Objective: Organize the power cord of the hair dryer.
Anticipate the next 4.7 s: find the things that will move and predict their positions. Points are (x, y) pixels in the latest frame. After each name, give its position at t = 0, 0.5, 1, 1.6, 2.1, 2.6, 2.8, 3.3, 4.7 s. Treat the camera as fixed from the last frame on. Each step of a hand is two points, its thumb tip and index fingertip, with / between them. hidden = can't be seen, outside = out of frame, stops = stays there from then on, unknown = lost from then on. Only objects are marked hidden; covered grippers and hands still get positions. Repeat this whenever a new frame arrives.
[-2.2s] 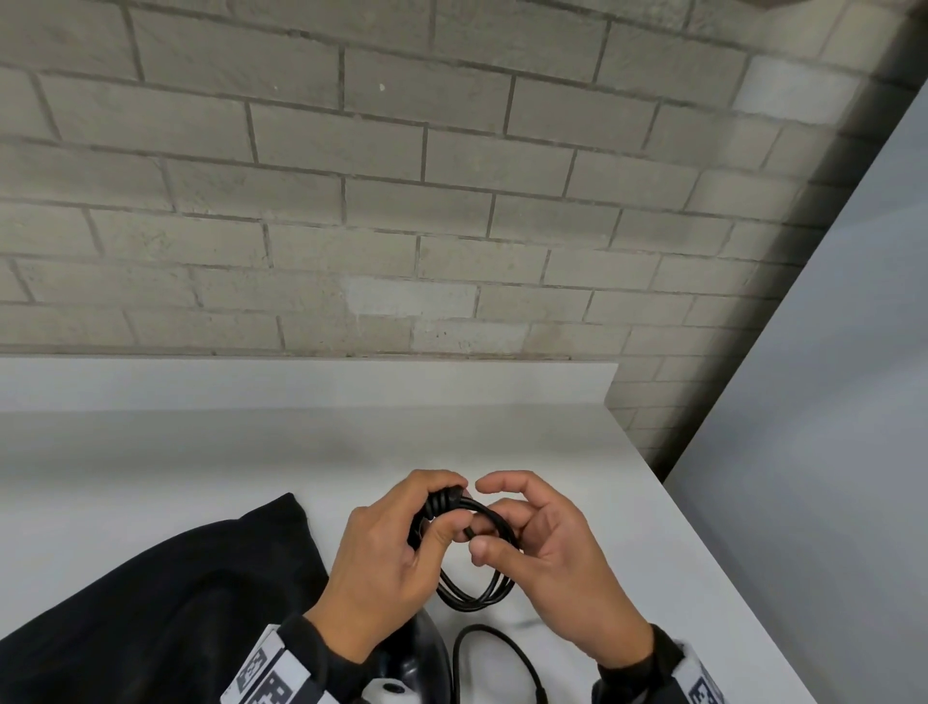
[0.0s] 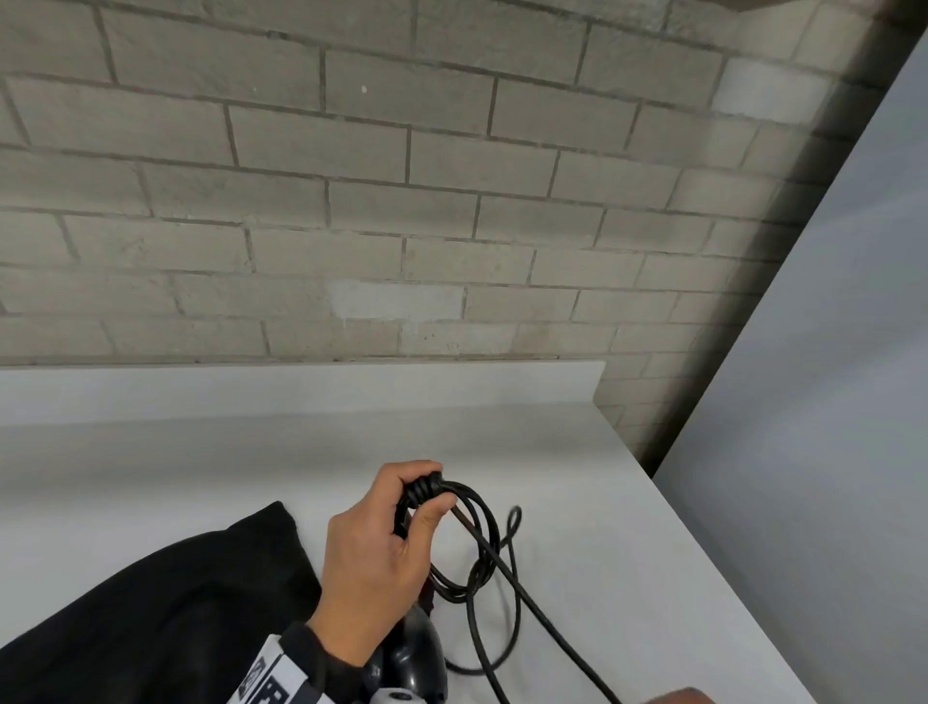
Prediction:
black hair dryer power cord: hidden hidden hidden (420, 511) (428, 512) (422, 510) (429, 521) (436, 541) (433, 530)

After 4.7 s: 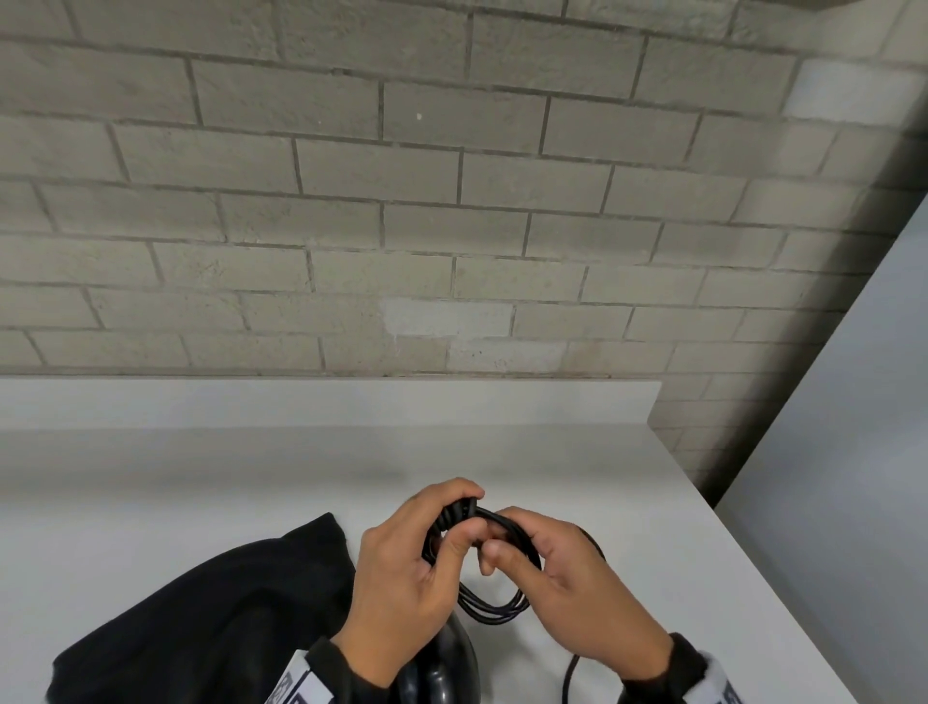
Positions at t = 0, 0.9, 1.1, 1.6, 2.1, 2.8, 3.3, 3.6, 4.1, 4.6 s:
black hair dryer power cord: (483, 559) (470, 553) (474, 552) (478, 561) (479, 555) (463, 537) (463, 533) (463, 530) (463, 531) (466, 540)
left hand: (474, 521)/(481, 494) (469, 514)/(470, 491) (476, 518)/(477, 491) (484, 523)/(486, 494) (477, 518)/(475, 490) (447, 498)/(446, 474) (447, 496)/(446, 472) (450, 495)/(449, 470) stops
right hand: (483, 541)/(476, 559) (478, 561)/(485, 594) (481, 553)/(482, 585) (496, 551)/(491, 579) (526, 531)/(513, 556) (629, 684)/(659, 677) outside (816, 699)/outside (440, 684)/(479, 686) (574, 684)/(551, 660)

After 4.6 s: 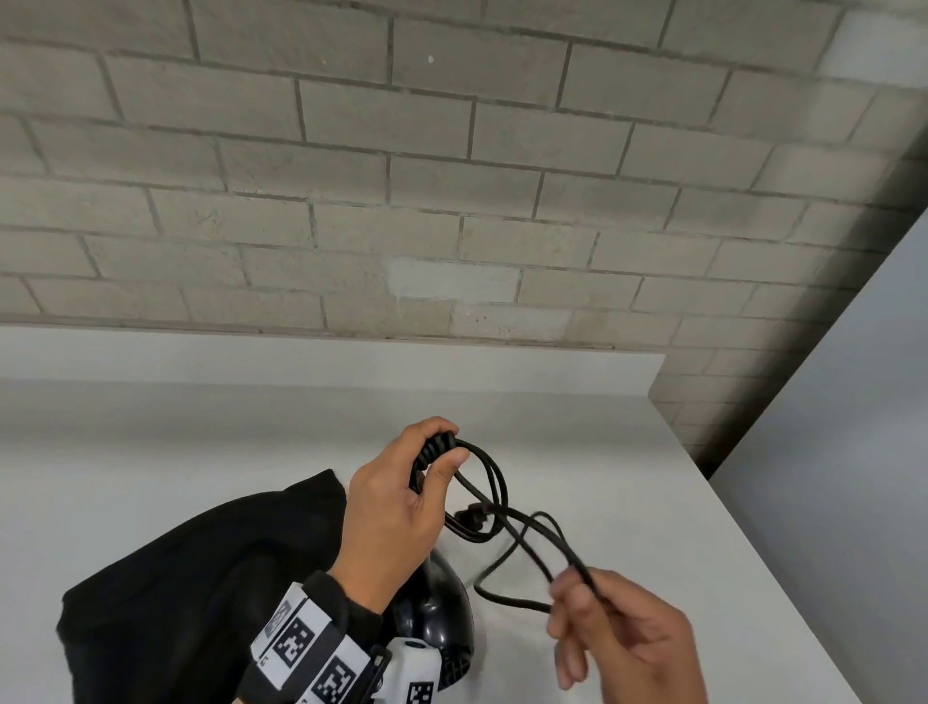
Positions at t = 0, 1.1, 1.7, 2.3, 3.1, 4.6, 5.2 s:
black hair dryer power cord: (467, 494) (475, 496) (481, 511) (482, 531) (498, 508) (494, 502) (490, 501)
left hand: (457, 455)/(454, 428) (468, 458)/(464, 432) (475, 471)/(475, 448) (483, 491)/(472, 466) (498, 485)/(497, 457) (488, 471)/(484, 443) (471, 453)/(472, 442)
right hand: (570, 629)/(547, 609) (501, 588)/(537, 503) (513, 443)/(508, 443) (487, 450)/(486, 452) (509, 487)/(498, 498) (518, 464)/(516, 504) (551, 465)/(544, 497)

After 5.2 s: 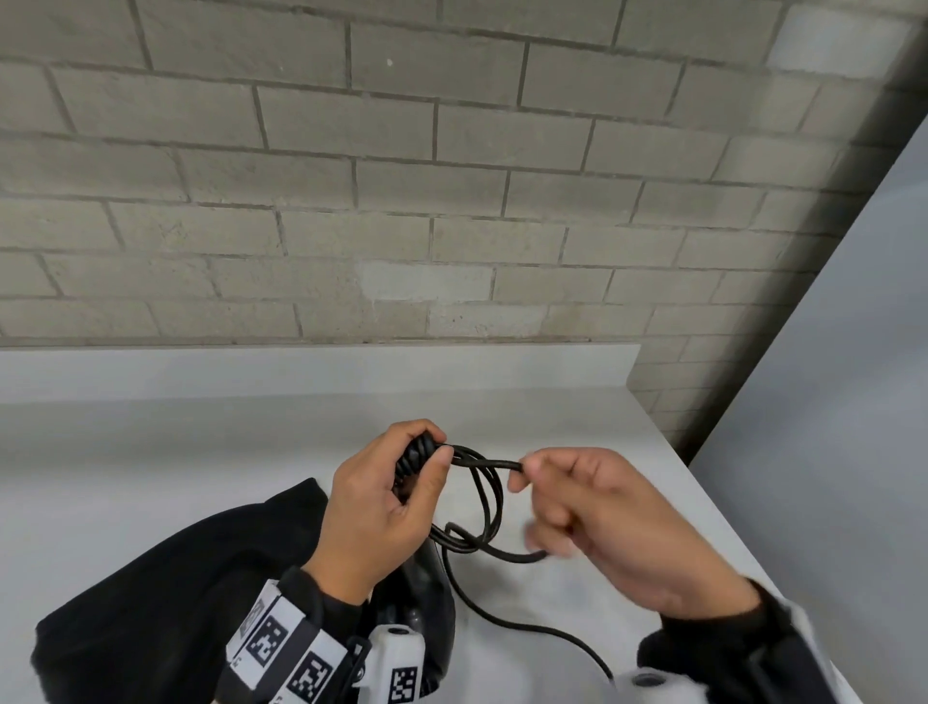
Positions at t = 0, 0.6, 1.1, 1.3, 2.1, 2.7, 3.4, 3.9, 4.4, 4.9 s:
black hair dryer power cord: (464, 498) (475, 500) (486, 499) (476, 481) (461, 490) (446, 481) (461, 477) (471, 489) stops
left hand: (444, 452)/(444, 441) (461, 458)/(460, 446) (475, 452)/(472, 445) (457, 434)/(455, 428) (445, 441)/(442, 437) (443, 448)/(440, 438) (440, 437)/(439, 428) (462, 445)/(457, 434) stops
right hand: (521, 458)/(516, 490) (643, 591)/(688, 582) (705, 598)/(760, 582) (754, 544)/(776, 534) (727, 589)/(735, 600) (477, 545)/(462, 499) (773, 586)/(759, 578) (613, 596)/(610, 577) (551, 464)/(540, 492) (518, 577)/(531, 511)

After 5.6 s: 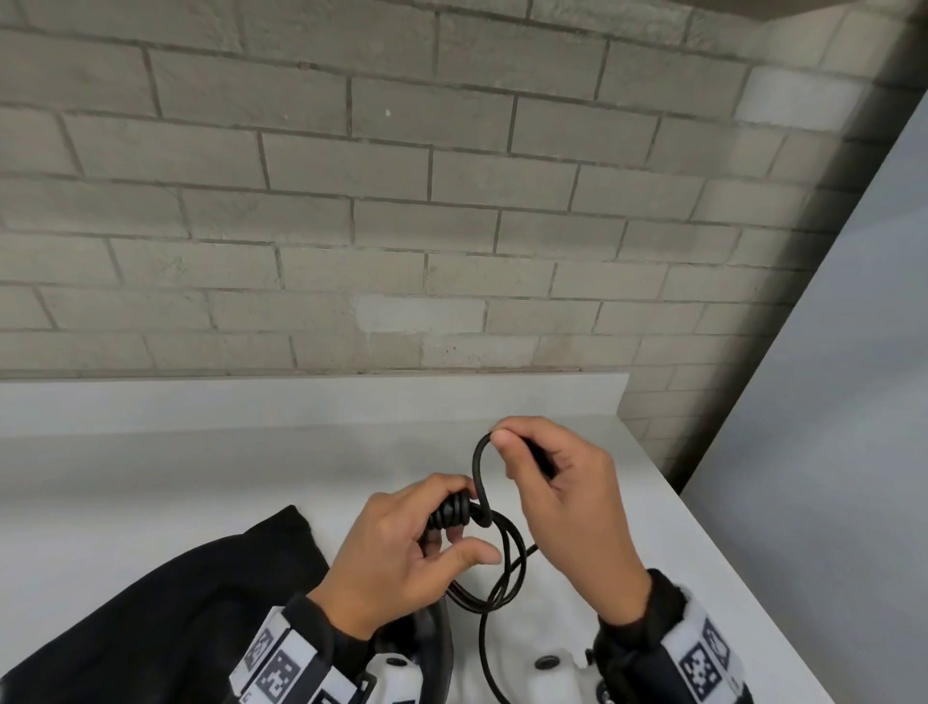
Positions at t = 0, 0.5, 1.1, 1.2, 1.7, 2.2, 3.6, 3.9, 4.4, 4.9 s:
black hair dryer power cord: (481, 547) (468, 539) (455, 529) (453, 521) (452, 512) (479, 533) (432, 497) (435, 503) (449, 515) (455, 512)
left hand: (500, 547)/(479, 495) (465, 503)/(461, 486) (445, 487)/(443, 459) (444, 481)/(444, 457) (451, 482)/(444, 455) (473, 497)/(466, 483) (414, 461)/(415, 452) (432, 464)/(429, 460) (447, 475)/(446, 466) (455, 474)/(448, 467)
right hand: (499, 437)/(487, 445) (489, 468)/(477, 480) (454, 562)/(444, 539) (452, 559)/(459, 511) (468, 534)/(459, 544) (532, 484)/(535, 543) (711, 571)/(728, 582) (697, 639)/(778, 652) (705, 644)/(751, 653) (452, 603)/(464, 561)

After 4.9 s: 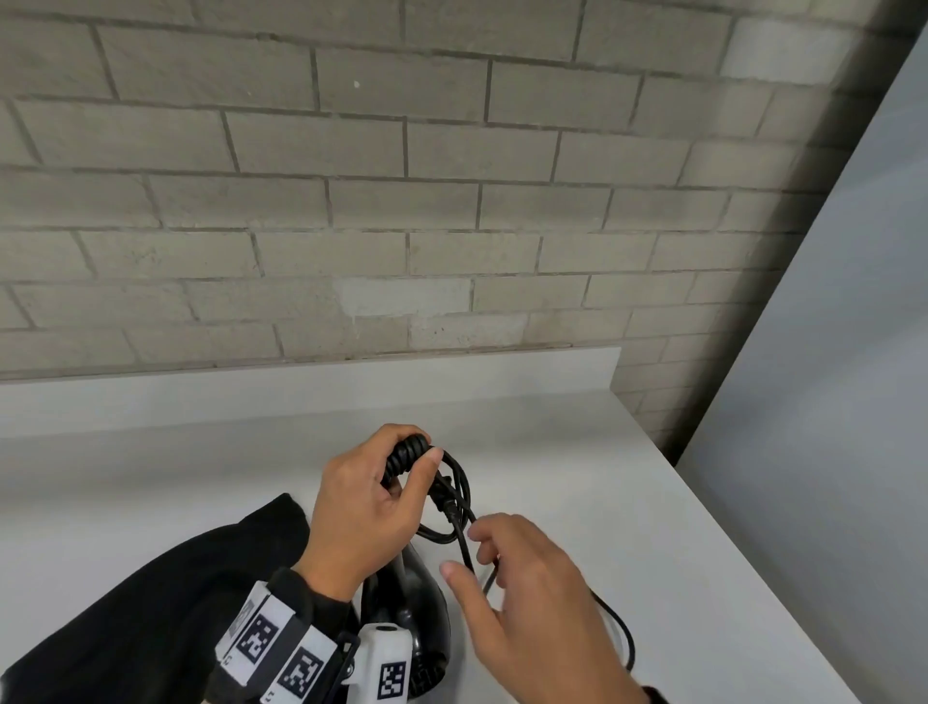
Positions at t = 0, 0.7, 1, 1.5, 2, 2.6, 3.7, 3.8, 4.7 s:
black hair dryer power cord: (438, 491) (430, 494) (437, 492) (457, 526) (441, 526) (434, 489) (445, 499) (433, 493) (405, 485)
left hand: (436, 453)/(431, 447) (424, 457)/(422, 452) (435, 459)/(432, 450) (487, 523)/(463, 478) (443, 480)/(436, 470) (431, 458)/(429, 454) (449, 465)/(446, 444) (430, 455)/(428, 436) (399, 447)/(398, 430)
right hand: (436, 580)/(448, 539) (512, 672)/(511, 660) (470, 583)/(469, 562) (477, 415)/(474, 428) (454, 462)/(446, 487) (432, 533)/(457, 477) (471, 493)/(517, 556) (498, 513)/(526, 548) (669, 651)/(732, 676)

